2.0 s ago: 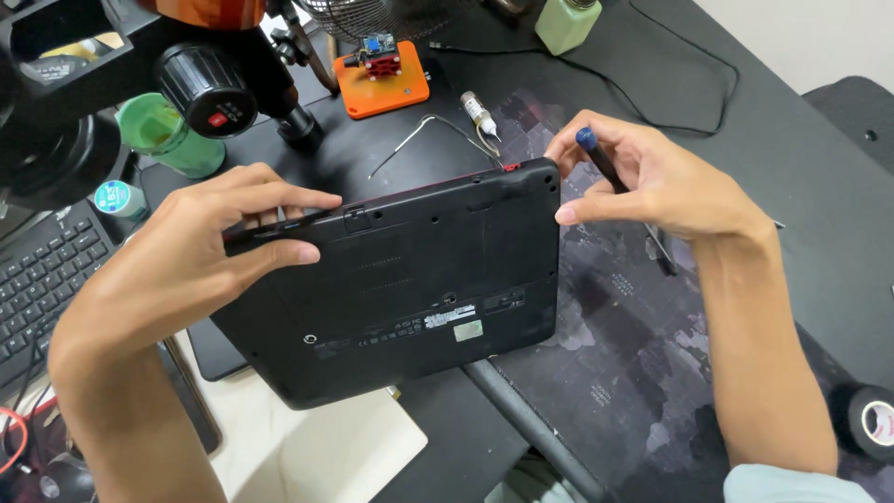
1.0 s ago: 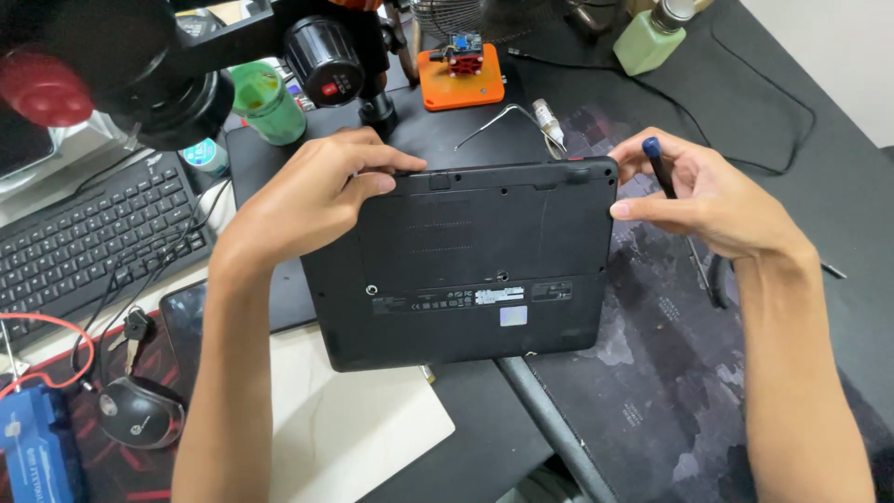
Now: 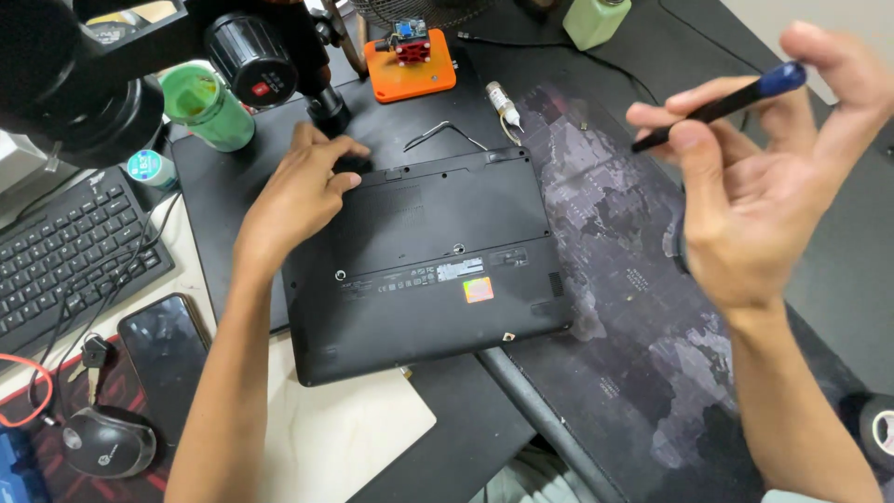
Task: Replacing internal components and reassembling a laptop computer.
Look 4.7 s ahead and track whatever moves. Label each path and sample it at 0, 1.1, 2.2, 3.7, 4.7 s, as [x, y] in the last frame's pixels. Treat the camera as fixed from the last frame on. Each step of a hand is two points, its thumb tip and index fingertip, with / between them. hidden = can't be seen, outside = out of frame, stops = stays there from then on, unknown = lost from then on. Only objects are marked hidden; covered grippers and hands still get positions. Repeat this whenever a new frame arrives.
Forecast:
black laptop: [422, 265] [448, 266] stops
black screwdriver with blue cap: [664, 134] [666, 204] [628, 171] [633, 182] [640, 179]
left hand: [356, 180]/[361, 151] [599, 253]/[599, 237] [580, 240]/[576, 226] stops
right hand: [694, 134]/[791, 76] [679, 203]/[755, 158] [661, 153]/[686, 115] [654, 156]/[709, 144] [672, 159]/[718, 121]

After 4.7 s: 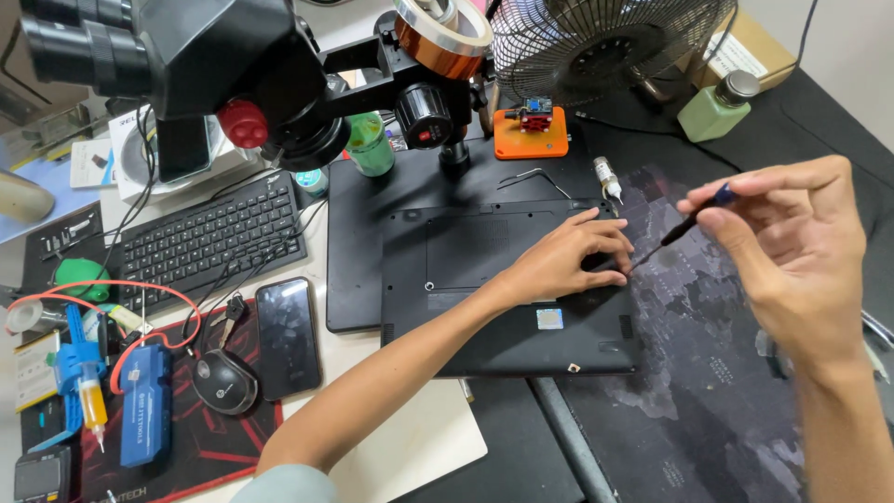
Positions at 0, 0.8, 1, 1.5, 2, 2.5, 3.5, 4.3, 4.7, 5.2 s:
black screwdriver with blue cap: [679, 231] [787, 125] [851, 125] [861, 143] [617, 246] [390, 371] [341, 420] [373, 417] [390, 409] [377, 405]
left hand: [623, 287]/[622, 276] [605, 213]/[598, 204] [629, 194]/[627, 184] [630, 200]/[623, 188] [396, 281]/[395, 276] [345, 390]/[351, 377] [412, 446]/[408, 418] [420, 439]/[417, 418] [416, 434]/[414, 415] [414, 435]/[410, 414]
right hand: [708, 215]/[750, 184] [859, 135]/[873, 105] outside outside [654, 235]/[712, 185] [412, 369]/[433, 329] [336, 456]/[342, 411] [369, 443]/[373, 418] [399, 437]/[404, 403] [386, 424]/[383, 385]

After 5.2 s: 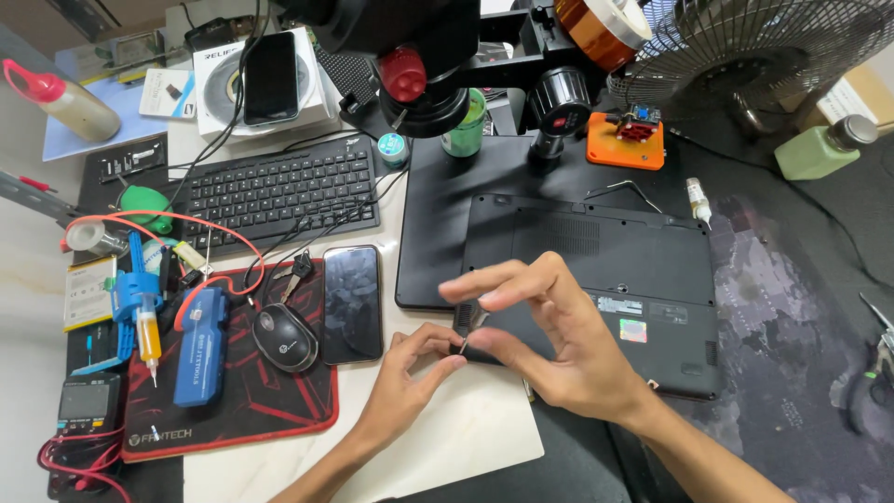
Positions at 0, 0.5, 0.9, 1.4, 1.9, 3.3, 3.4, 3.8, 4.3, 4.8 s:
black screwdriver with blue cap: [475, 324] [464, 322] [465, 319] [459, 320] [452, 329] [449, 325] [452, 323] [483, 278] [515, 254] [553, 242]
left hand: [463, 367]/[458, 347] [459, 364]/[457, 347] [457, 364]/[455, 349] [454, 367]/[453, 351] [454, 365]/[452, 350] [452, 364]/[451, 349] [452, 366]/[451, 349] [447, 368]/[438, 339] [453, 360]/[431, 322] [442, 338]/[440, 334]
right hand: [478, 344]/[489, 304] [478, 330]/[483, 302] [470, 346]/[480, 309] [475, 338]/[474, 308] [463, 344]/[465, 311] [462, 342]/[461, 310] [468, 332]/[472, 297] [508, 274]/[545, 235] [548, 226]/[586, 181] [580, 217]/[620, 168]

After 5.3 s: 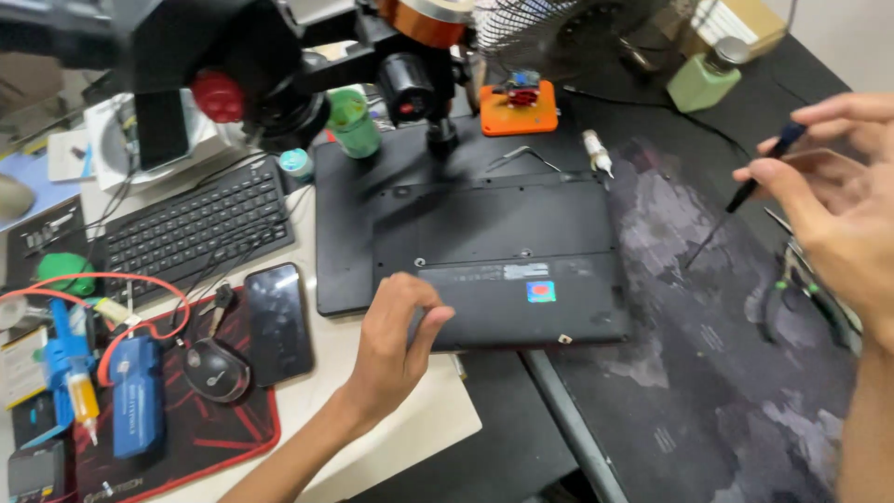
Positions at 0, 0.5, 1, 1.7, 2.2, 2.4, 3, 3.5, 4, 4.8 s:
black screwdriver with blue cap: [740, 196] [750, 221] [760, 222] [645, 116] [619, 111] [619, 107] [677, 138] [658, 147] stops
left hand: [447, 306]/[431, 306] [651, 178]/[644, 169] [662, 189]/[661, 180] [518, 168]/[520, 157] [545, 177]/[556, 168] [555, 178]/[566, 168] [598, 211]/[610, 201] [613, 217]/[609, 205] [617, 216]/[611, 206] [615, 210]/[611, 198]
right hand: [766, 157]/[804, 115] [770, 204]/[795, 140] [784, 206]/[789, 163] [665, 96]/[731, 60] [636, 94]/[691, 58] [630, 89]/[686, 51] [710, 91]/[755, 71] [671, 119]/[717, 87] [683, 106]/[710, 82] [674, 115]/[713, 87]

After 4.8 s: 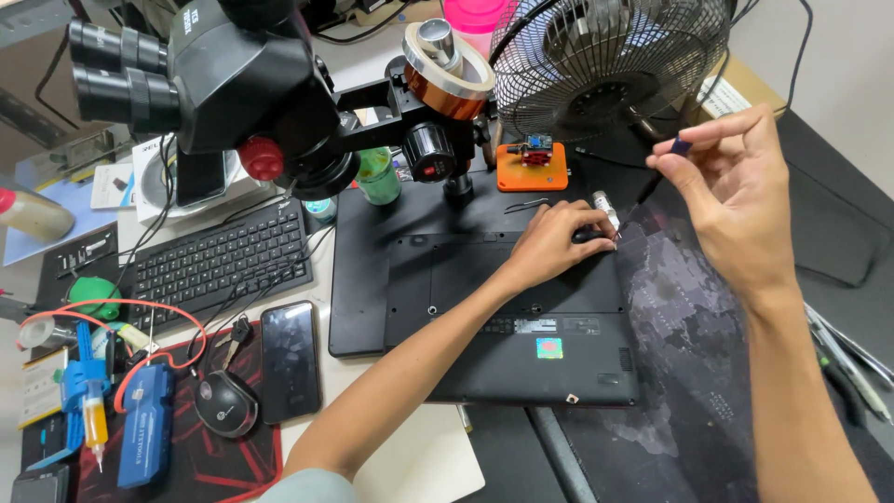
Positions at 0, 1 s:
right hand: [664, 163]/[699, 138] [655, 148]/[692, 113]

